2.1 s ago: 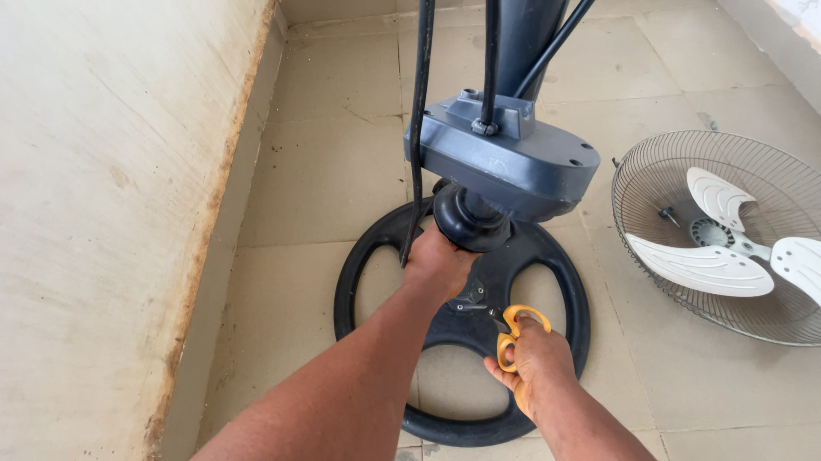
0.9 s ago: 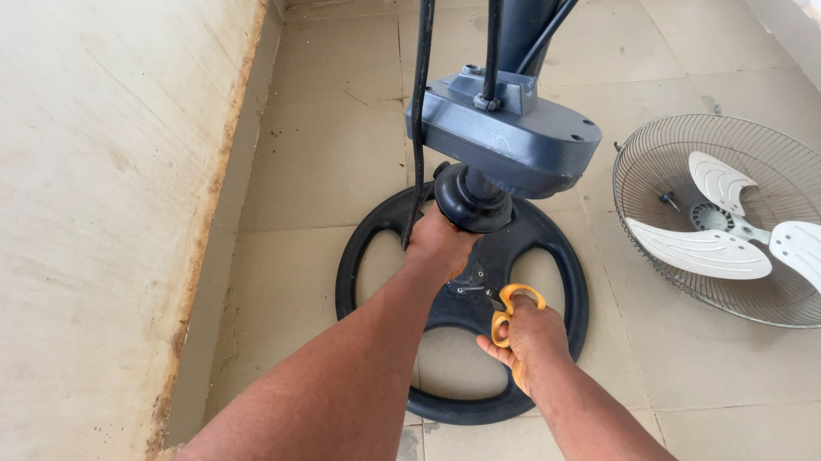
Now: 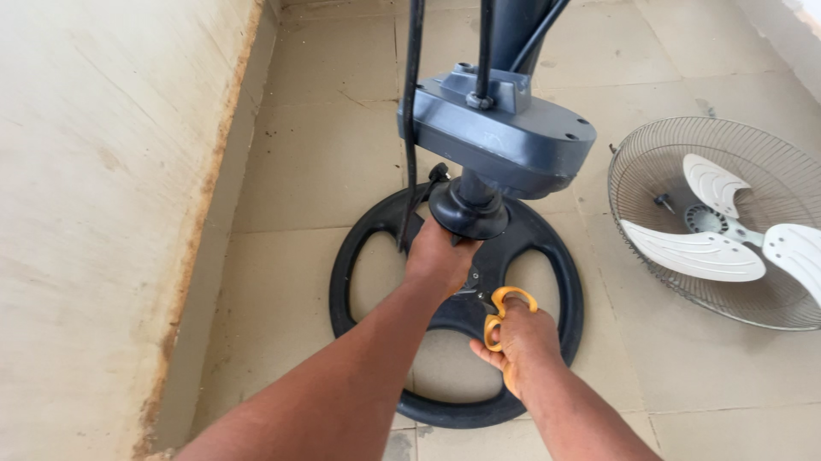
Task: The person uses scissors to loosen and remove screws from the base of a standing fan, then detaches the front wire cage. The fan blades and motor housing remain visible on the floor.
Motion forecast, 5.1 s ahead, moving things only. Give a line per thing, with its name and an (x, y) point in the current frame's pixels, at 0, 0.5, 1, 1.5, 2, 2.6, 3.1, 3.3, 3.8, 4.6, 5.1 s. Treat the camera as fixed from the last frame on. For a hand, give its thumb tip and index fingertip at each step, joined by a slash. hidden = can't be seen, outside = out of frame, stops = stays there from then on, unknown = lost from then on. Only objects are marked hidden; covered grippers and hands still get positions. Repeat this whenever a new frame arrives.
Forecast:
yellow-handled scissors: (498, 311) (480, 294) (488, 278) (495, 274) (490, 278) (494, 288) (505, 303) (491, 299) (503, 287) (485, 285) (508, 283)
left hand: (481, 238)/(461, 216) (448, 272)/(443, 239) (467, 258)/(453, 235) (469, 249)/(455, 230) (470, 249)/(457, 233) (470, 250)/(456, 229) (474, 250)/(459, 230) (474, 250)/(458, 231) (474, 250)/(455, 229) (467, 271)/(453, 236) (463, 269)/(452, 241)
right hand: (509, 299)/(493, 307) (471, 295)/(475, 286) (503, 287)/(485, 267) (491, 268)/(551, 229) (489, 287)/(493, 272) (504, 290)/(485, 263) (499, 274)/(504, 303) (495, 302)/(516, 279) (528, 273)/(553, 218) (480, 300)/(491, 281) (509, 293)/(558, 248)

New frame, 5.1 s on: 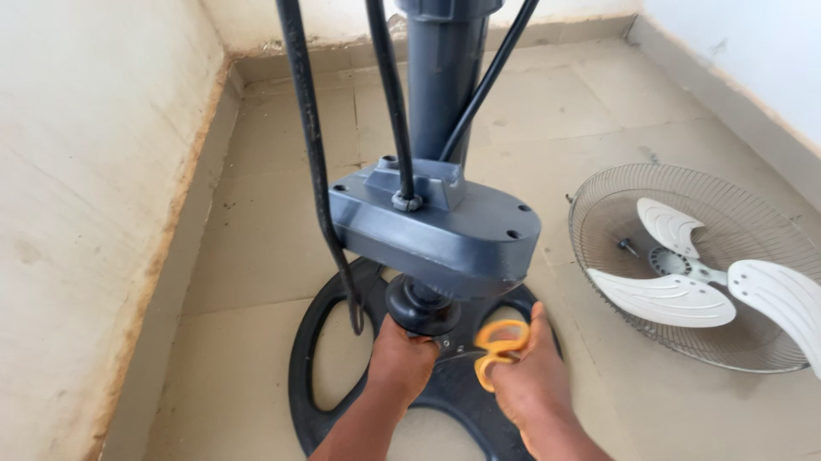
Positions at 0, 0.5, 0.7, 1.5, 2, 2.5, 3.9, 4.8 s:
yellow-handled scissors: (489, 351) (493, 367) (507, 410) outside outside outside hidden hidden
small metal screw: (445, 343) (445, 343) (445, 343) (445, 343) (445, 343) (445, 343) (445, 343) (450, 322)
left hand: (437, 341)/(425, 310) (439, 339)/(427, 306) (437, 333)/(426, 304) (439, 301)/(431, 281) (436, 297)/(420, 285) (435, 287)/(414, 290) (433, 290)/(415, 285) (434, 290)/(417, 279)
right hand: (488, 367)/(536, 313) (519, 390)/(499, 364) (530, 423)/(523, 402) (507, 434)/(535, 421) (420, 354)/(428, 355) (420, 352)/(428, 348) (421, 345)/(431, 337) (455, 319)/(449, 310)

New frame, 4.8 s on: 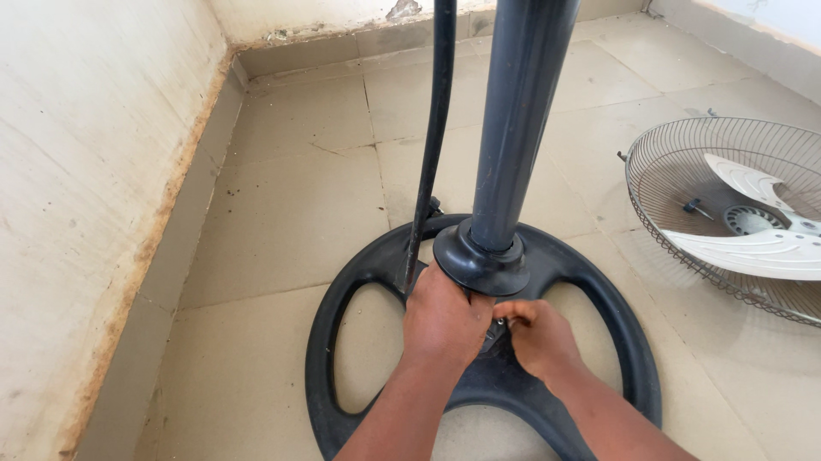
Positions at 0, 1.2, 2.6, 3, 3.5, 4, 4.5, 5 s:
left hand: (496, 278)/(471, 268) (498, 275)/(471, 270) (527, 211)/(501, 181) (532, 207)/(507, 177) (534, 204)/(513, 174) (530, 210)/(507, 177) stops

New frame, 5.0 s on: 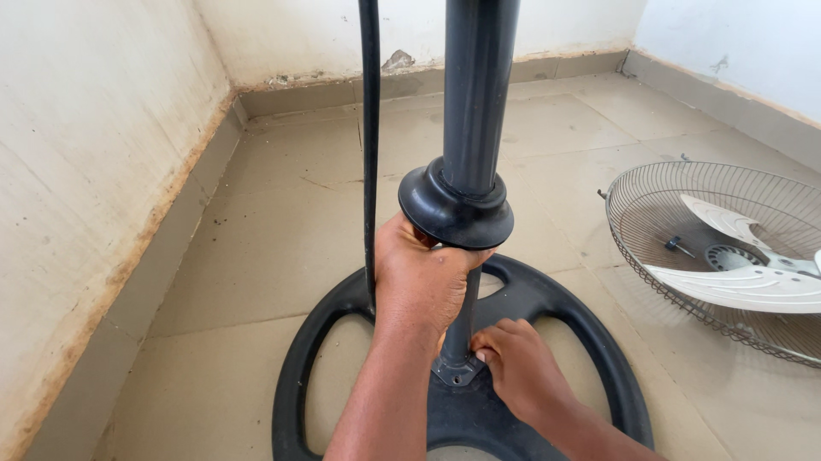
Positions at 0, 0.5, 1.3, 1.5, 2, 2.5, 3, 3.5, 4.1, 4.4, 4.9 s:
standing fan with pole, motor and rear cage: (477, 90) (477, 90) (477, 90) (477, 90) (477, 90) (477, 90) (477, 90) (477, 90) (497, 27) (516, 57) hidden
small metal screw: (477, 353) (480, 347) (482, 348) (482, 345) (487, 353) (479, 350) (477, 350) (483, 350) (553, 246) hidden hidden
left hand: (498, 240)/(482, 207) (498, 237)/(480, 204) (497, 238)/(481, 206) (499, 238)/(484, 204) (503, 239)/(487, 207) (505, 237)/(486, 208) (501, 235)/(484, 210) (504, 234)/(486, 204) (509, 232)/(484, 199) (498, 261)/(483, 229) (731, 165)/(594, 237)
right hand: (479, 348)/(476, 348) (490, 350)/(490, 335) (481, 352)/(494, 350) (492, 351)/(490, 342) (493, 348)/(480, 345) (483, 349)/(477, 342) (478, 357)/(483, 341) (498, 359)/(480, 323) (548, 231)/(546, 233) outside outside

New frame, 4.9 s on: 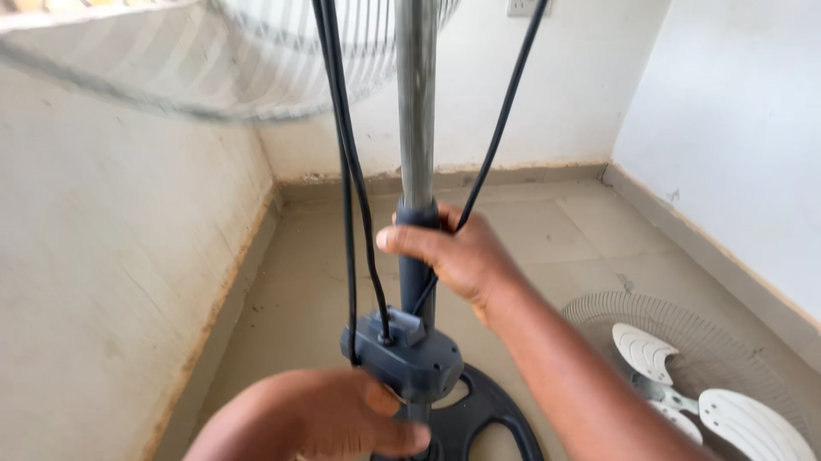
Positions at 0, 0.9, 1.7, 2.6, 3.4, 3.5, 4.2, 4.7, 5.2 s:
standing fan with pole, motor and rear cage: (416, 262) outside hidden hidden hidden hidden hidden hidden hidden
left hand: (404, 437)/(383, 440) (439, 64)/(434, 123) unknown
right hand: (383, 244)/(396, 230) outside unknown

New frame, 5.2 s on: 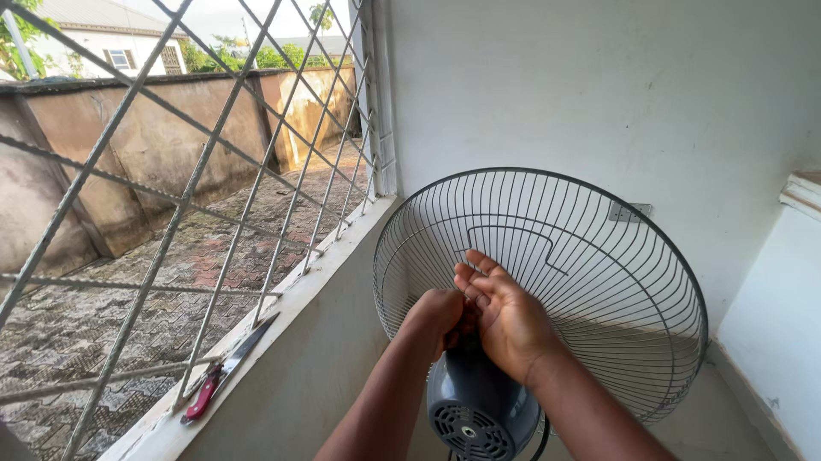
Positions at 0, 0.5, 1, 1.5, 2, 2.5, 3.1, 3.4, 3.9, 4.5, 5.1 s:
standing fan with pole, motor and rear cage: (481, 378) (494, 372) (498, 357) (490, 358) (494, 343) (507, 359) (491, 374) (471, 360) (422, 354) (344, 344) (318, 350)
left hand: (463, 302)/(474, 317) (492, 317)/(485, 311) (455, 310)/(471, 305) (456, 294)/(459, 317) (523, 344)/(488, 347) (502, 330)/(471, 339) (501, 344)/(474, 376) (474, 329)/(435, 369) (411, 313)/(375, 349) (328, 321)/(293, 340) (300, 324)/(275, 340)
right hand: (483, 280)/(467, 257) (516, 272)/(496, 258) (511, 272)/(497, 257) (513, 276)/(500, 262) (543, 270)/(535, 262) (646, 280)/(648, 283) (597, 307)/(589, 281) (590, 315)/(592, 304) (561, 294)/(570, 291) (533, 302)/(510, 327) (470, 312)/(474, 330)

